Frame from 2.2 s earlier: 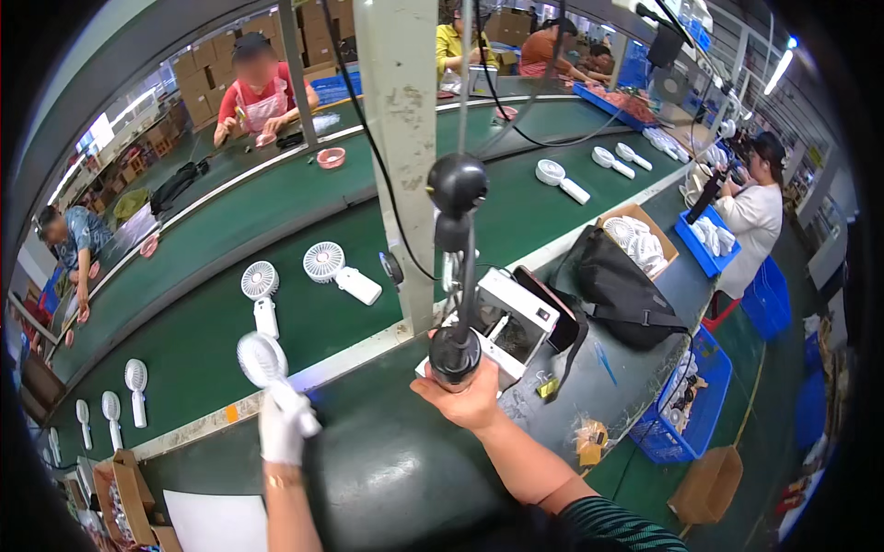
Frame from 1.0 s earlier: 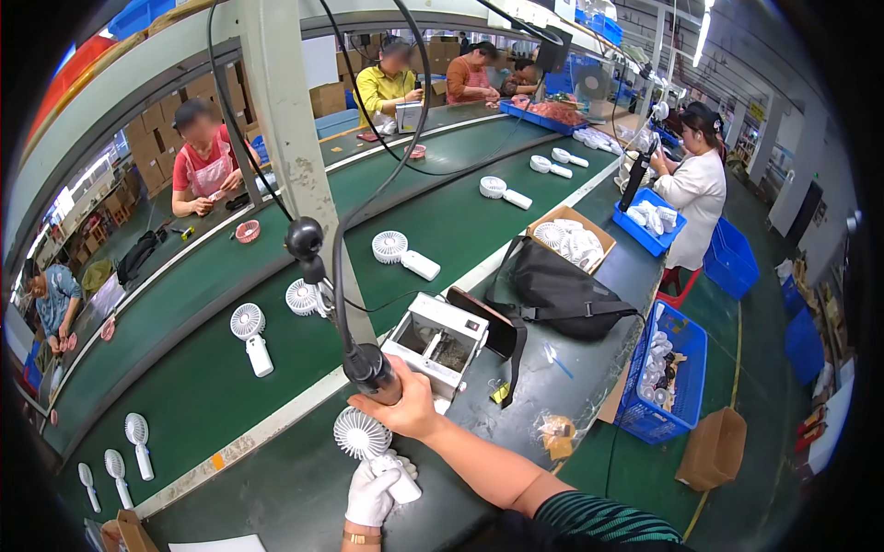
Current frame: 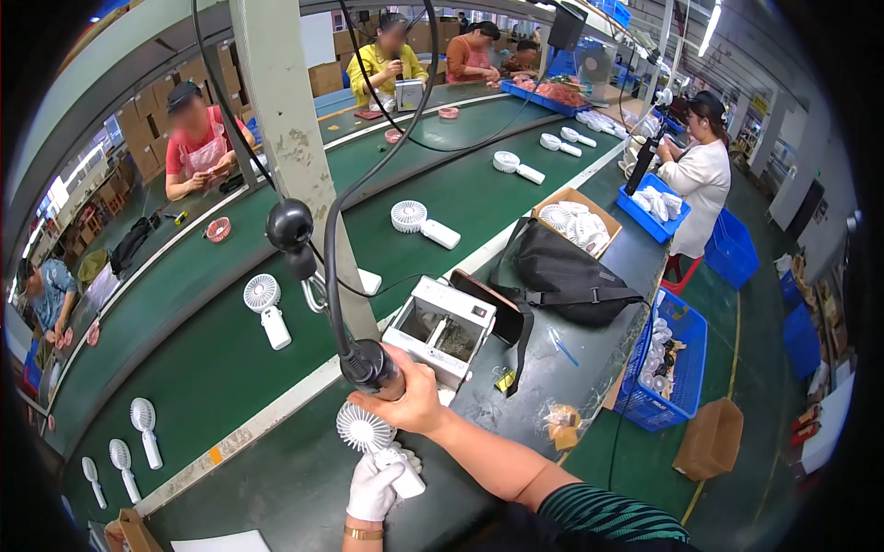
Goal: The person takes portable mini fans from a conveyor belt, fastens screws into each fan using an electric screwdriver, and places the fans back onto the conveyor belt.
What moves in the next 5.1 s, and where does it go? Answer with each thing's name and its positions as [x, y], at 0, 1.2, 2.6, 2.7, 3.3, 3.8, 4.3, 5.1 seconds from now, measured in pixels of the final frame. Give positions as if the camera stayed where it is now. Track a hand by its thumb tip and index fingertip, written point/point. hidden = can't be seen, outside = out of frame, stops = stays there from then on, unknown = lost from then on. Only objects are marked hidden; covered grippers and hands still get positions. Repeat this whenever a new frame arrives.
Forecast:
black electric screwdriver: [372, 370] [429, 349] [436, 350] [434, 351] [441, 364] [405, 365] [405, 360] [391, 399]
white mini fan: [378, 443] [317, 445] [307, 447] [309, 446] [321, 443] [321, 441] [319, 446] [316, 449]
left hand: [401, 467]/[399, 449] [391, 449]/[384, 438] [400, 444]/[388, 431] [402, 445]/[389, 430] [417, 450]/[407, 439] stops
right hand: [352, 401]/[371, 346] [378, 385]/[393, 352] [388, 389]/[403, 348] [386, 386]/[398, 348] [389, 390]/[408, 344] [374, 393]/[382, 356] [375, 387]/[381, 356] [361, 427]/[365, 391]

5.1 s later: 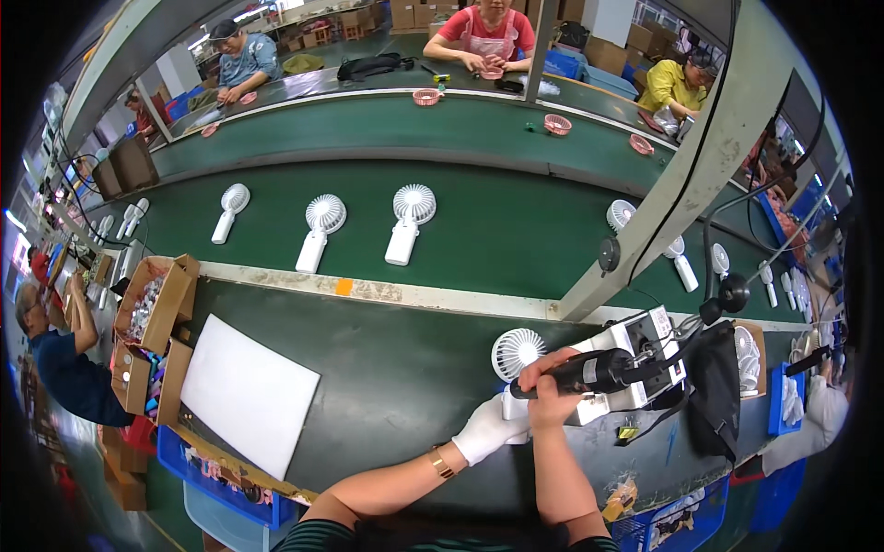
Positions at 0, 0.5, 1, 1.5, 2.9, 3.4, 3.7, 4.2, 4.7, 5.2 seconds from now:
black electric screwdriver: [580, 375] [618, 369] [618, 353] [610, 362] [626, 359] [625, 359] [620, 363] [619, 361] [596, 367] [605, 369]
white mini fan: [518, 373] [518, 387] [518, 230] [683, 251] stops
white mini fan: [409, 221] [409, 221] [409, 221] [437, 219] [486, 395] [533, 398] [533, 392] [546, 367] [538, 375] [528, 365]
left hand: [533, 418]/[525, 406] [525, 417]/[519, 405] [517, 312]/[493, 267] [434, 247]/[425, 242] [490, 405]/[484, 395] [521, 398]/[520, 392] stops
right hand: [539, 377]/[559, 350] [568, 365]/[593, 344] [555, 359]/[583, 341] [551, 365]/[583, 343] [572, 362]/[613, 330] [583, 358]/[610, 333] [579, 367]/[602, 338] [581, 369]/[594, 333] [556, 370]/[573, 341] [568, 383]/[581, 340]

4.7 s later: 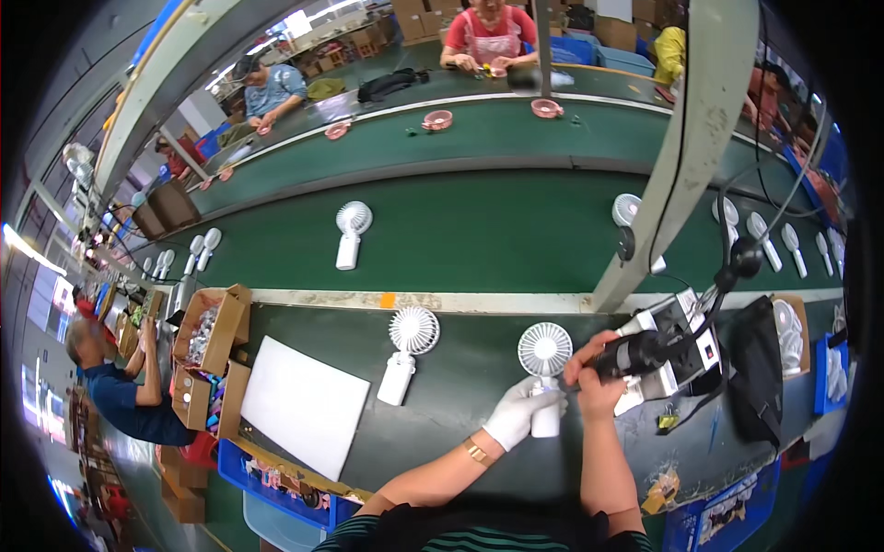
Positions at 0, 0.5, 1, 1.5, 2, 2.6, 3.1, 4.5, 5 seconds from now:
black electric screwdriver: [624, 357] [630, 360] [584, 377] [674, 381] [657, 349] [648, 358] [622, 357] [676, 367] [649, 350]
white mini fan: [546, 373] [543, 369] [543, 375] [546, 372] [543, 373] [551, 358] [551, 362] [575, 222] [575, 222]
white mini fan: [351, 232] [351, 232] [351, 232] [351, 232] [351, 232] [351, 232] [351, 232] [501, 306] [549, 366]
left hand: [557, 395]/[558, 385] [555, 392]/[557, 384] [550, 393]/[553, 386] [557, 391]/[558, 385] [557, 391]/[559, 384] [572, 407]/[567, 390] [571, 407]/[566, 396] [539, 342]/[532, 328] [561, 395]/[562, 389]
right hand: [585, 363]/[601, 334] [591, 376]/[606, 333] [543, 391]/[563, 360] [618, 370]/[642, 346] [605, 352]/[636, 327] [608, 367]/[622, 331] [576, 364]/[593, 336] [631, 361]/[657, 338] [618, 364]/[626, 326]

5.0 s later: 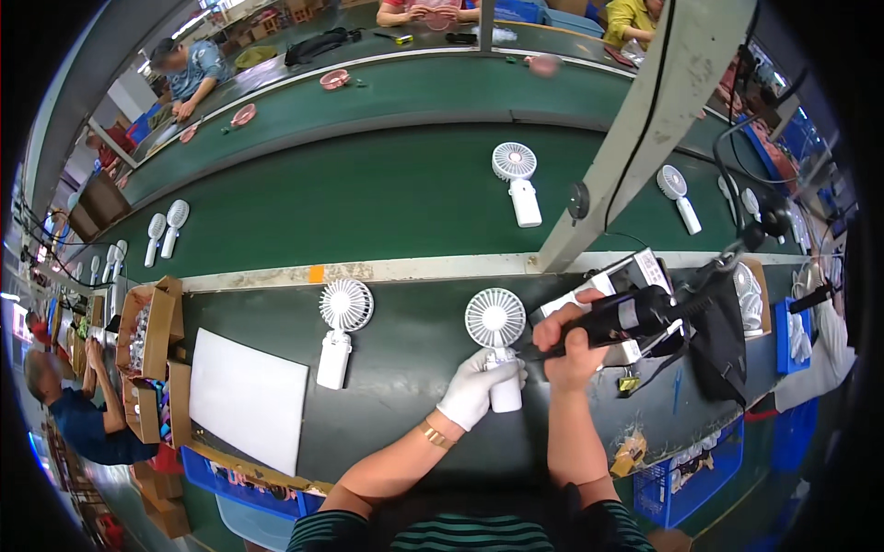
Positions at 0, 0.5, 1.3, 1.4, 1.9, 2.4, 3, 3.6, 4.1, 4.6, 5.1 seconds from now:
black electric screwdriver: [610, 320] [545, 348] [622, 324] [625, 317] [587, 323] [596, 339] [585, 320] [602, 300] [611, 320] [519, 363] [635, 318]
white mini fan: [341, 328] [341, 328] [341, 328] [341, 328] [341, 328] [341, 328] [341, 331] [501, 342] [500, 341] [500, 335] [508, 342]
white mini fan: [499, 344] [503, 352] [507, 359] [505, 350] [502, 336] [522, 339] [531, 180] stops
left hand: [514, 366]/[515, 359] [505, 362]/[510, 352] [532, 382]/[523, 361] [531, 381]/[522, 362] [532, 383]/[528, 372] [519, 376]/[511, 355] [341, 348]/[311, 325] [506, 366]/[508, 348] [512, 365]/[513, 353] [497, 350]/[507, 340] [525, 372]/[518, 355]
right hand: [577, 337]/[582, 293] [500, 350]/[516, 324] [569, 321]/[597, 298] [565, 323]/[593, 291] [542, 339]/[555, 300] [524, 344]/[554, 312] [537, 328]/[579, 291] [545, 324]/[568, 289] [571, 337]/[575, 293] [480, 364]/[495, 332] [581, 315]/[608, 295]

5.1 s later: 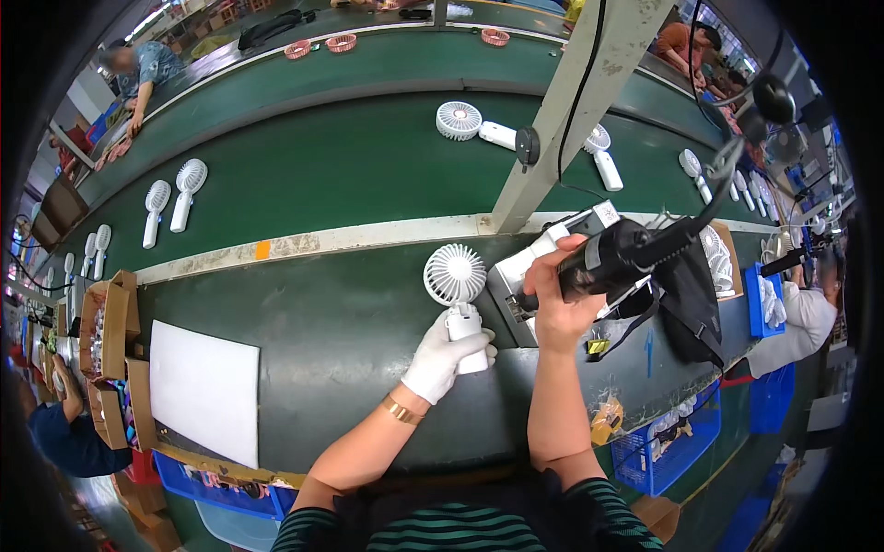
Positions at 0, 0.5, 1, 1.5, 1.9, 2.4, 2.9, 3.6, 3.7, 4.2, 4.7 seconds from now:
black electric screwdriver: [597, 265] [554, 273] [534, 275] [543, 202] stops
white mini fan: [460, 301] [457, 293] [453, 293] [436, 135] stops
white mini fan: [188, 190] [188, 190] [188, 190] [188, 190] [188, 190] [188, 190] [188, 190] [188, 190] [188, 190] [188, 190] [249, 153]
left hand: [483, 337]/[474, 319] [492, 347]/[483, 329] [490, 344]/[480, 331] [419, 244]/[383, 207] [406, 268]/[397, 246] [408, 270]/[397, 246] [414, 276]/[401, 252] [418, 285]/[413, 253] [418, 283]/[413, 253] [418, 284]/[413, 256] [307, 178]/[283, 171]
right hand: [537, 264]/[565, 242] [504, 287]/[514, 243] [471, 289]/[494, 264] [572, 315]/[641, 237] outside/[622, 528] [758, 450]/[749, 459] [431, 403]/[423, 388] [410, 293]/[410, 287] [412, 290]/[411, 285] [422, 280]/[416, 281] [440, 278]/[430, 261]

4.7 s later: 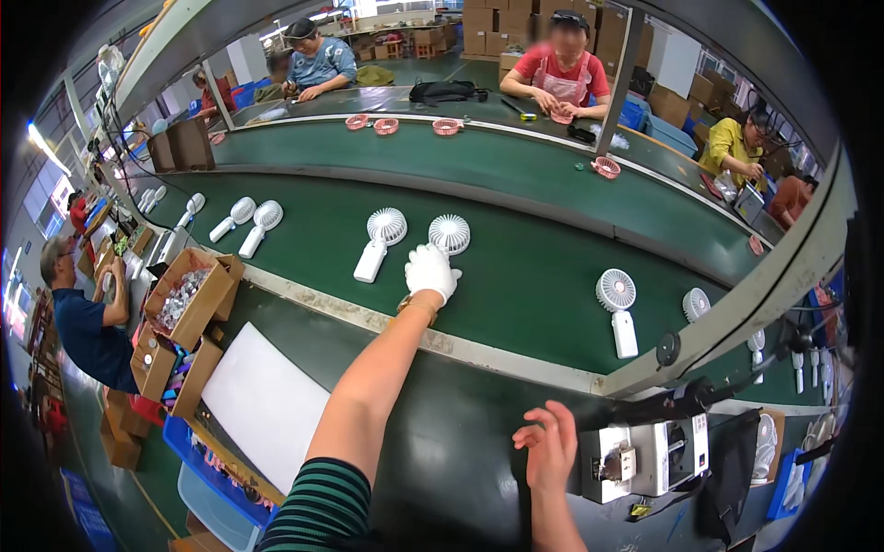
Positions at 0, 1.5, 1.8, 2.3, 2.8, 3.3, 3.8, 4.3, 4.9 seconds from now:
black electric screwdriver: [660, 407] [660, 407] [660, 407] [660, 407] [660, 407] [652, 430] [688, 461] [669, 453] [599, 483]
white mini fan: [442, 248] [449, 390] [451, 391] [440, 390] [461, 397] [506, 438] [559, 463] [557, 449] [553, 452]
white mini fan: [380, 241] [411, 378] [403, 383] stops
left hand: [458, 271]/[438, 254] [430, 417]/[413, 400] [442, 417]/[423, 401] [444, 413]/[426, 400] [453, 420]/[440, 394] [503, 453]/[498, 443] [552, 478]/[554, 468] [552, 470]/[553, 460] [539, 467]/[545, 459]

